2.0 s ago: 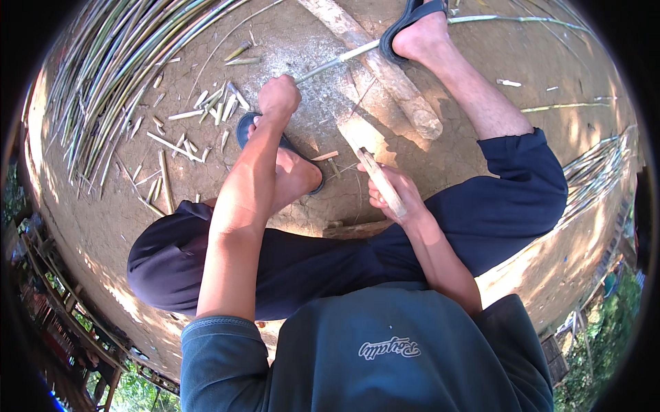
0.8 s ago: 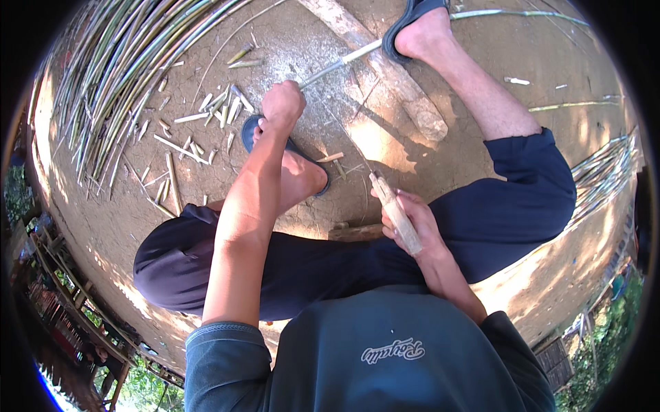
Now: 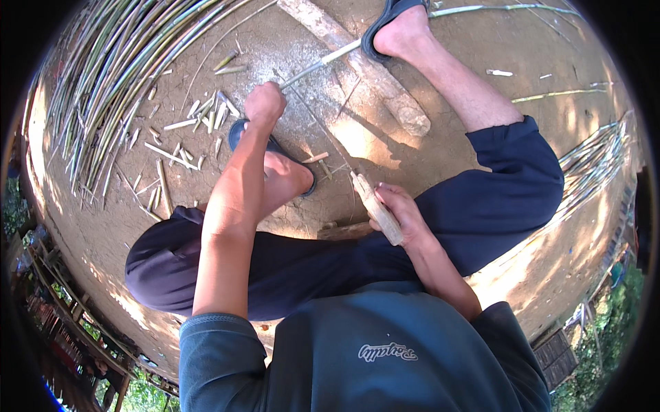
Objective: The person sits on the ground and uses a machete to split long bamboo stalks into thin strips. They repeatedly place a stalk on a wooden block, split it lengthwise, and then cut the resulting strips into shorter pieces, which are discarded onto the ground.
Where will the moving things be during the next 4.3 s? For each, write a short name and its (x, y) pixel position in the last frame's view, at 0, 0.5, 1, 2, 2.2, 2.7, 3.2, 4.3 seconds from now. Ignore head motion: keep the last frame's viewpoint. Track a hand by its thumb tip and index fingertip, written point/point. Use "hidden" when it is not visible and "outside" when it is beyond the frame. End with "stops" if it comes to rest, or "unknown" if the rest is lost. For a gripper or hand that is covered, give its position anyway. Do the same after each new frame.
hand saw with wooden handle: (339, 151) (342, 140) (349, 153) (335, 134) (344, 154) (381, 178) (350, 141) (338, 140)
left hand: (279, 93)/(275, 93) (278, 91)/(275, 91) (279, 95)/(275, 95) (282, 93)/(277, 92) (279, 93)/(276, 93) (282, 86)/(286, 92) (293, 82)/(289, 86) (299, 97)/(294, 99)
right hand: (374, 195)/(375, 204) (377, 182)/(377, 188) (378, 184)/(379, 193) (368, 174)/(368, 182) (377, 184)/(372, 189) (423, 225)/(418, 201) (396, 204)/(404, 173) (378, 193)/(383, 165)

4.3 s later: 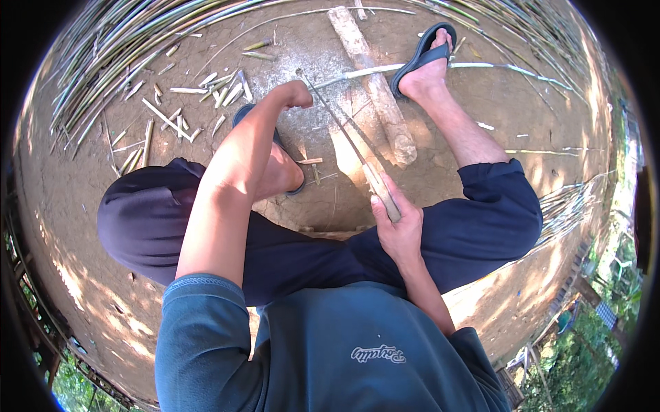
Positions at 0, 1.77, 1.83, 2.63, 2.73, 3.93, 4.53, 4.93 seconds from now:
hand saw with wooden handle: (352, 145) (350, 148) (352, 148) (351, 145) (345, 135) (345, 138) (325, 115) (365, 155)
left hand: (307, 106)/(300, 106) (304, 105)/(296, 106) (302, 106)/(295, 107) (303, 107)/(296, 106) (300, 106)/(295, 105) (302, 105)/(293, 106) (276, 130)/(273, 130) (286, 82)/(271, 57)
right hand: (376, 199)/(385, 175) (371, 186)/(380, 161) (375, 195)/(384, 170) (374, 194)/(381, 170) (367, 181)/(374, 157) (363, 179)/(371, 157) (337, 162)/(343, 139) (397, 214)/(407, 194)

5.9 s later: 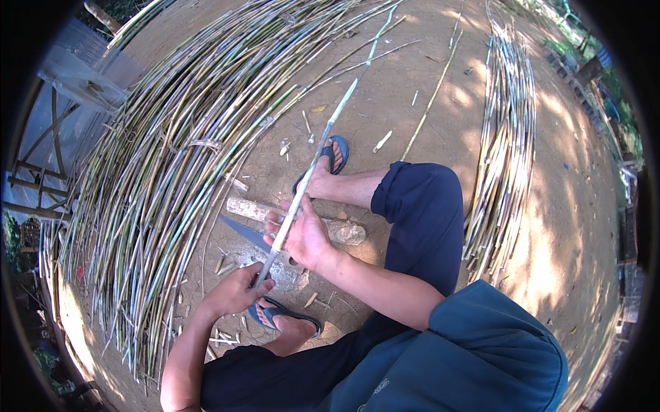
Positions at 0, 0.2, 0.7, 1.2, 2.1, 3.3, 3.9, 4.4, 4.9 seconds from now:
long green and pale bamboo stalk: (330, 124) (391, 120) (542, 147) (562, 122) hidden hidden hidden hidden hidden
long bamboo stalk with brown section: hidden hidden hidden hidden (200, 229) (140, 175) (253, 202) (264, 198) (291, 191)
left hand: (274, 277)/(268, 283) (269, 243)/(277, 258) (254, 238)/(251, 247) (242, 254)/(235, 262) (194, 273)/(183, 267) (77, 338)/(77, 344) (179, 342)/(174, 342) (222, 290)/(217, 296) (251, 289)/(244, 291)
right hand: (307, 203)/(290, 210) (375, 187)/(368, 198) (532, 185)/(534, 181) (554, 205)/(559, 198) (505, 191)/(509, 189) (402, 172)/(398, 163) (304, 125)/(302, 123) (289, 161)/(286, 163) (296, 251)/(293, 243)

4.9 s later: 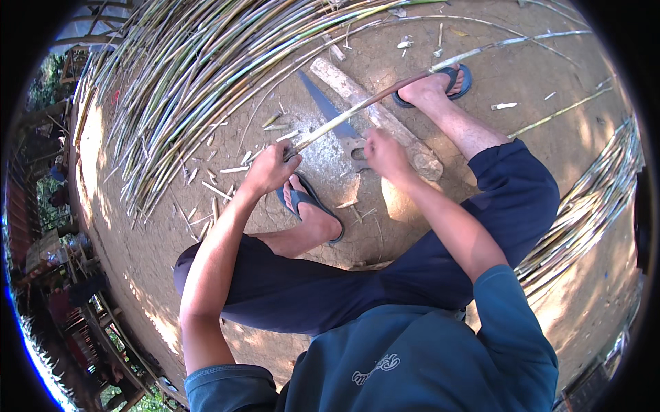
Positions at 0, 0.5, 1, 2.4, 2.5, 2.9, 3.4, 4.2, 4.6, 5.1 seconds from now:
hand saw with wooden handle: (338, 123) (362, 140) (394, 206) (368, 162) (369, 163) (383, 181) (386, 194) (368, 161) (354, 149) (368, 148)
long bamboo stalk with brown section: (404, 82) (414, 65) (416, 88) (461, 71) (463, 70) (460, 69) (458, 63) (455, 63) (449, 60) (467, 67)
left hand: (299, 159)/(289, 157) (333, 117)/(328, 107) (329, 147)/(324, 144) (332, 136)/(328, 134) (332, 134)/(330, 133) (332, 136)/(332, 139) (332, 139)/(332, 145) (332, 138)/(333, 143) (334, 138)/(332, 140) (330, 137)/(329, 138)
right hand: (367, 144)/(368, 135) (372, 193)/(379, 186) (402, 278)/(411, 281) (383, 209)/(385, 212) (384, 211)/(386, 218) (393, 214)/(398, 237) (395, 221)/(404, 246) (382, 188)/(394, 218) (372, 172)/(383, 200) (374, 177)/(385, 204)

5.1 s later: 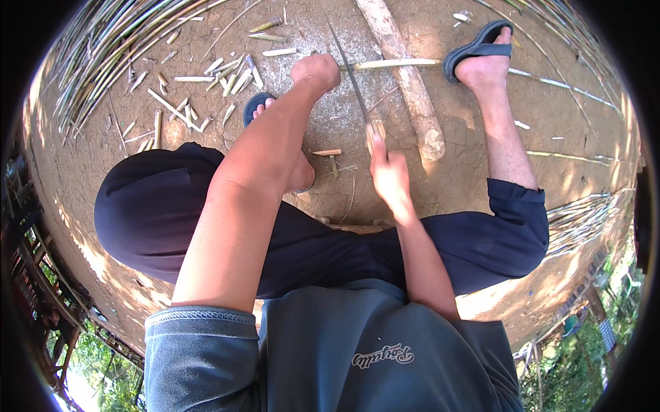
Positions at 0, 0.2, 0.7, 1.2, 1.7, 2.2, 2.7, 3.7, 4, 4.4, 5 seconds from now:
hand saw with wooden handle: (358, 95) (344, 84) (334, 78) (345, 74) (340, 95) (362, 93) (354, 106) (361, 115) (372, 148) (367, 132) (376, 145)
long bamboo stalk with brown section: (510, 71) (502, 60) (491, 52) (506, 62) (490, 50) (513, 68) (498, 55) (501, 58) (497, 54) (499, 51) (495, 47)
left hand: (318, 71)/(313, 71) (323, 72)/(317, 72) (317, 77)/(311, 75) (327, 72)/(319, 70) (316, 67)/(309, 69) (315, 70)/(308, 70) (315, 67)/(310, 67) (319, 65)/(312, 64) (317, 65)/(310, 64) (314, 66)/(307, 66) (307, 51)/(302, 54)
right hand: (368, 137)/(370, 169) (366, 133)/(367, 166) (366, 121)/(368, 155) (367, 115)/(368, 149) (368, 136)/(372, 168) (366, 132)/(371, 166) (376, 151)/(379, 181) (377, 150)/(380, 177) (385, 177)/(380, 175) (382, 167)/(382, 193) (397, 185)/(398, 214)

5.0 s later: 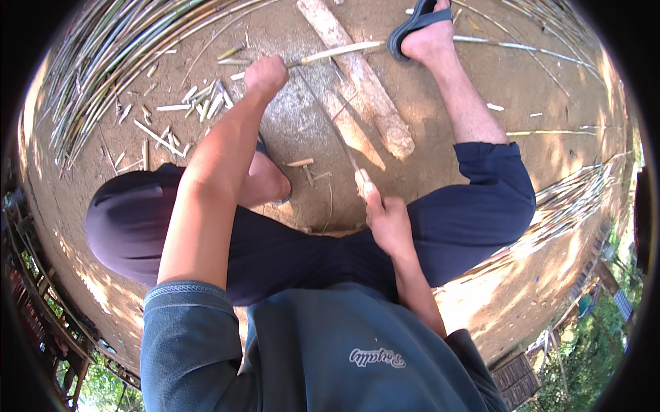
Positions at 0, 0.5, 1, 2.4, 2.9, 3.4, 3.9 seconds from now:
hand saw with wooden handle: (343, 148) (343, 152) (350, 169) (331, 115) (338, 130) (335, 125) (339, 130)
left hand: (278, 69)/(275, 73) (284, 75)/(278, 73) (292, 83)/(287, 80) (304, 88)/(297, 89) stops
right hand: (368, 185)/(373, 214) (374, 188)/(377, 222) (381, 208)/(382, 240) (363, 150)/(366, 180) (367, 172)/(372, 198) stops

